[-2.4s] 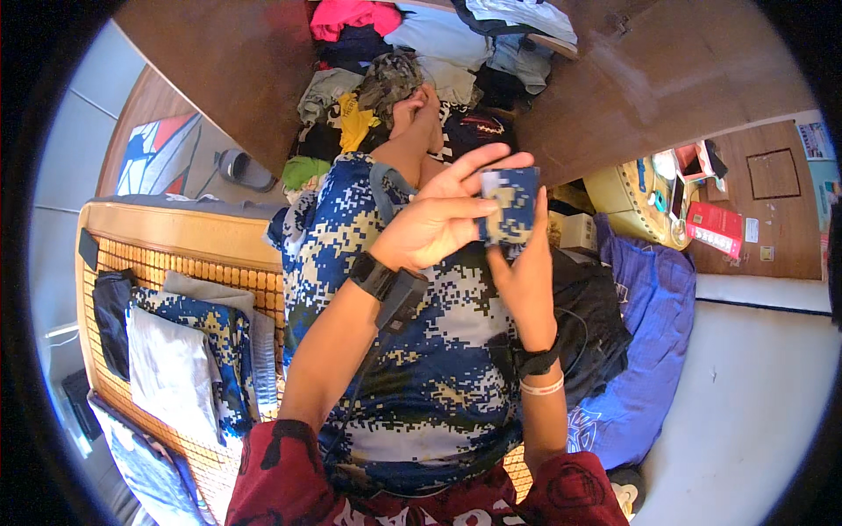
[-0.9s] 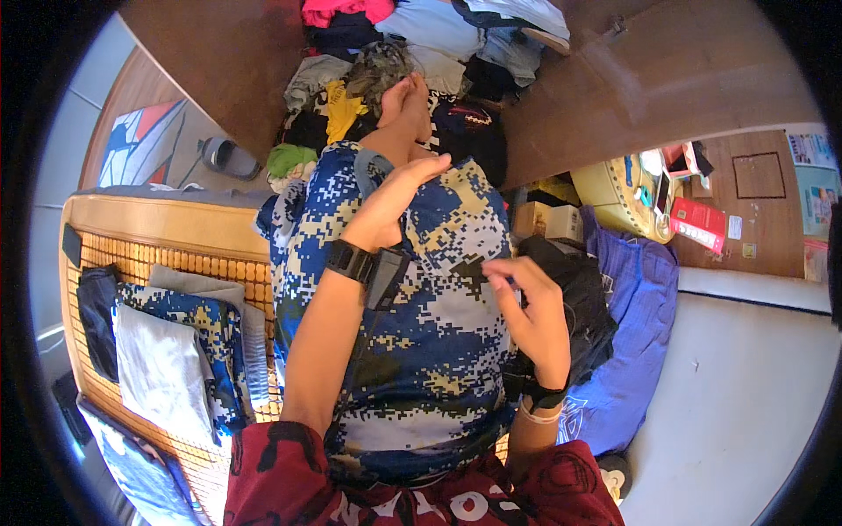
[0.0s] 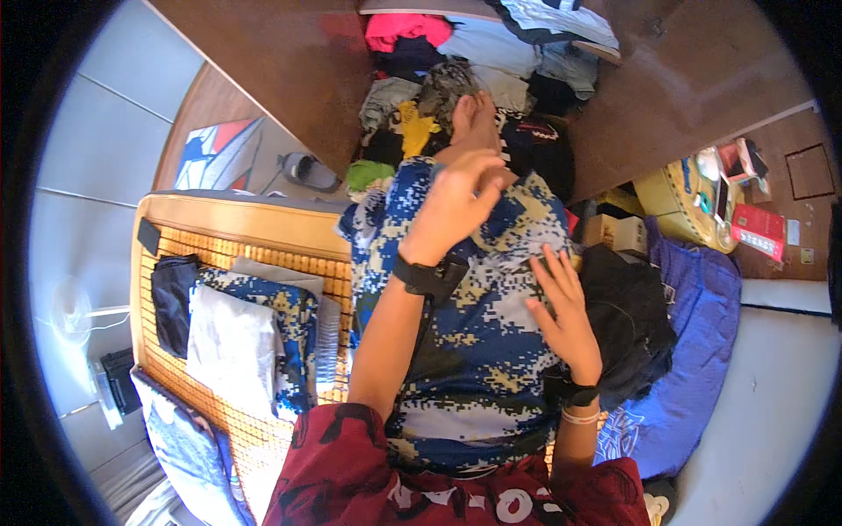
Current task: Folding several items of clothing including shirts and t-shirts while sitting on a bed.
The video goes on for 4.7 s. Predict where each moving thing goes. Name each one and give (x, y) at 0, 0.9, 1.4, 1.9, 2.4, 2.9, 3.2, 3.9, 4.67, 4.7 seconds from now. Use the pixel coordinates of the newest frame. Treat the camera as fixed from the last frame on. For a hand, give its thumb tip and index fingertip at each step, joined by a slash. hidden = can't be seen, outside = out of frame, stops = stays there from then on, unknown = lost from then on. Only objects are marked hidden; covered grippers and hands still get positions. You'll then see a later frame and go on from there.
blue digital camouflage t-shirt: (471, 322) (448, 311) (461, 319) (455, 321) (459, 322) (457, 321) (461, 323) (468, 326) (455, 328) (456, 327)
left hand: (498, 179)/(498, 160) (306, 193)/(296, 188) (338, 203)/(339, 171) (324, 233)/(313, 211) (343, 214)/(347, 221) (374, 236)/(376, 214) (430, 234)/(432, 197) (406, 258)/(379, 197) (355, 295)/(352, 291) (355, 296)/(352, 294)

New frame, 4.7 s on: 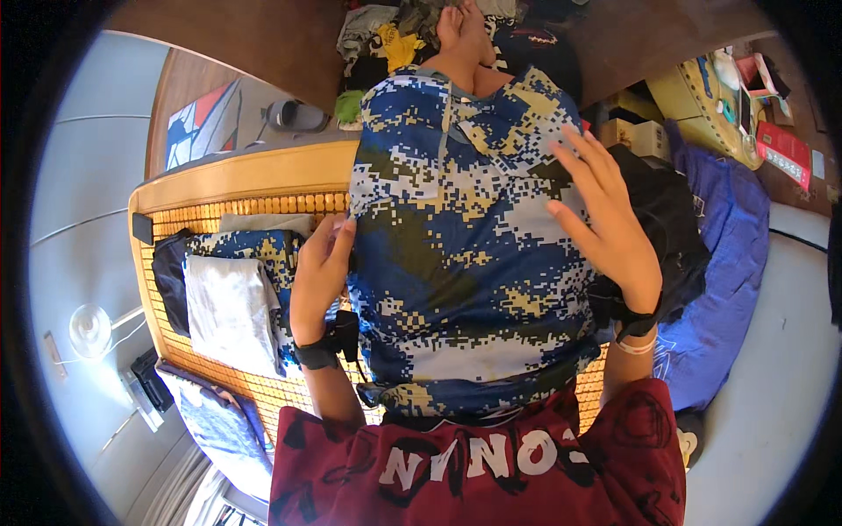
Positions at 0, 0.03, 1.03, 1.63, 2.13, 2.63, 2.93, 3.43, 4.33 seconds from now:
blue digital camouflage t-shirt: (468, 247) (469, 246) (472, 228) (478, 232) (529, 246) (546, 254) (547, 231) (537, 221) (548, 213)
left hand: (351, 224)/(350, 220) (352, 225)/(351, 223) (344, 226)/(345, 219) (354, 91)/(368, 99) (379, 25)/(386, 30) (538, 59)/(528, 61) (555, 68)/(553, 62) (520, 82)/(498, 82) (541, 82)/(523, 74)
right hand: (558, 207)/(563, 149) (556, 207)/(559, 148) (372, 386)/(339, 371) (424, 418)/(416, 399) (566, 415)/(573, 386) (604, 378)/(612, 374) (598, 367)/(602, 367) (599, 331)/(601, 318) (589, 329)/(583, 311)

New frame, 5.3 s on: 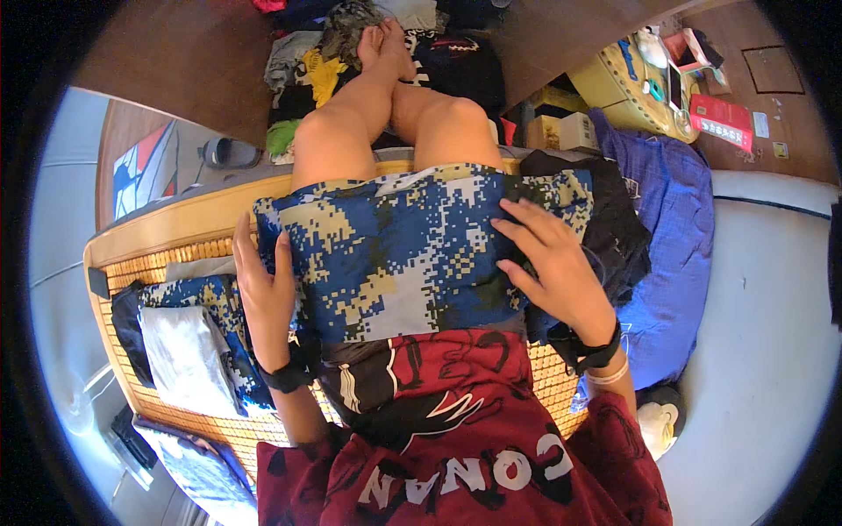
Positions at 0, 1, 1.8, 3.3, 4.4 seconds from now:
blue digital camouflage t-shirt: (414, 256) (440, 251) (429, 252) (424, 244) (411, 248)
left hand: (278, 236)/(250, 213) (295, 204)/(298, 197) (324, 214)/(316, 198) (274, 248)/(260, 235) (253, 240)/(246, 255)
right hand: (511, 260)/(507, 219) (594, 267)/(607, 263) (595, 189)/(607, 205) (464, 218)/(493, 153) (469, 216)/(490, 157)

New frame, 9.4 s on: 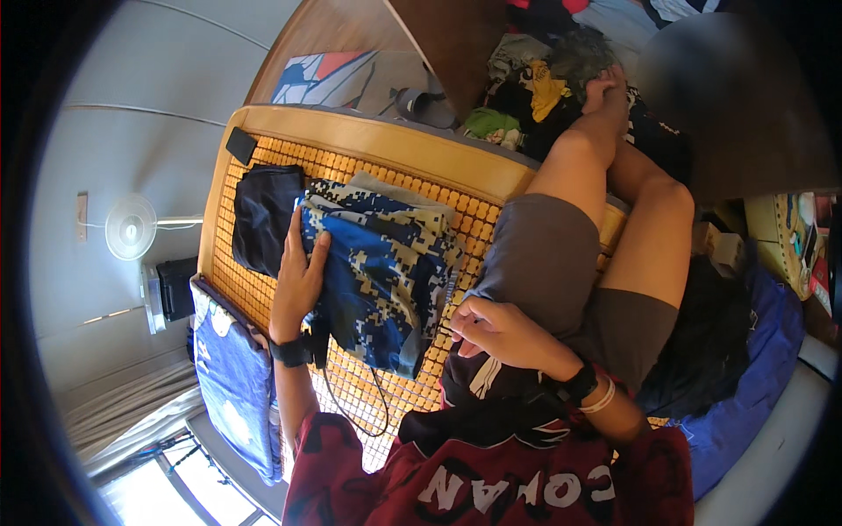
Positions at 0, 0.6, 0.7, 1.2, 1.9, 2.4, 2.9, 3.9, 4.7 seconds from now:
blue digital camouflage t-shirt: (371, 283) (341, 251) stops
yellow printed t-shirt: (545, 88) (545, 88) (545, 88) (545, 88) (545, 88) (545, 88) (554, 87) (561, 98) (681, 104)
left hand: (324, 235)/(302, 207) (339, 249)/(305, 216) (339, 248)/(298, 220) (343, 252)/(305, 226) (324, 254)/(299, 200) (518, 100)/(512, 95) (550, 99)/(542, 92) (554, 70)/(548, 68) (634, 54)/(653, 66)
right hand: (456, 323)/(456, 327) (352, 308)/(321, 266) (359, 310)/(332, 259) (361, 284)/(342, 228) (495, 227)/(487, 216) (590, 169)/(576, 160) (594, 170)/(580, 163) (609, 162)/(596, 159) (697, 109)/(683, 100)

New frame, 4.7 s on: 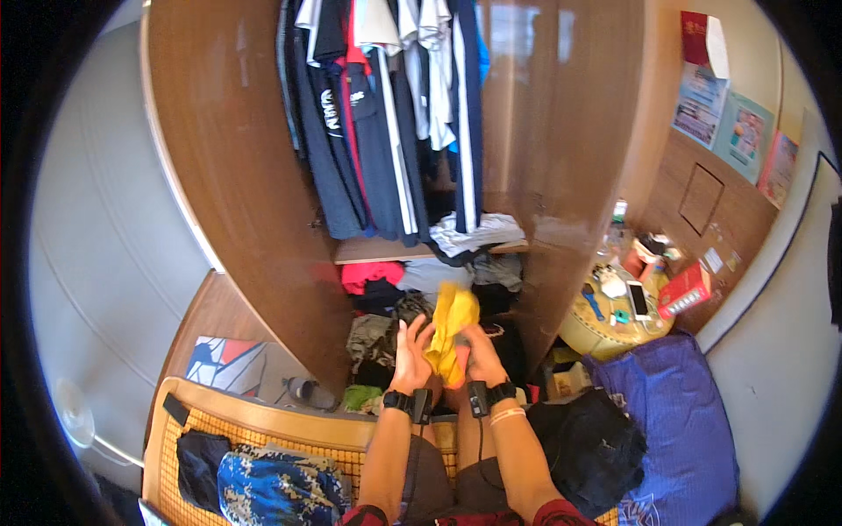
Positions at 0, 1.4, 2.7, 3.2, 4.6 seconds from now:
yellow printed t-shirt: (451, 329) (426, 395) (446, 385) (410, 121) (439, 411)
left hand: (403, 321)/(425, 315) (399, 396)/(399, 391) (383, 381)/(380, 378) (232, 172)/(253, 147) (382, 454)/(379, 450)
right hand: (463, 324)/(455, 323) (464, 405)/(459, 400) (509, 374)/(502, 373) (573, 104)/(575, 105) (503, 439)/(506, 464)

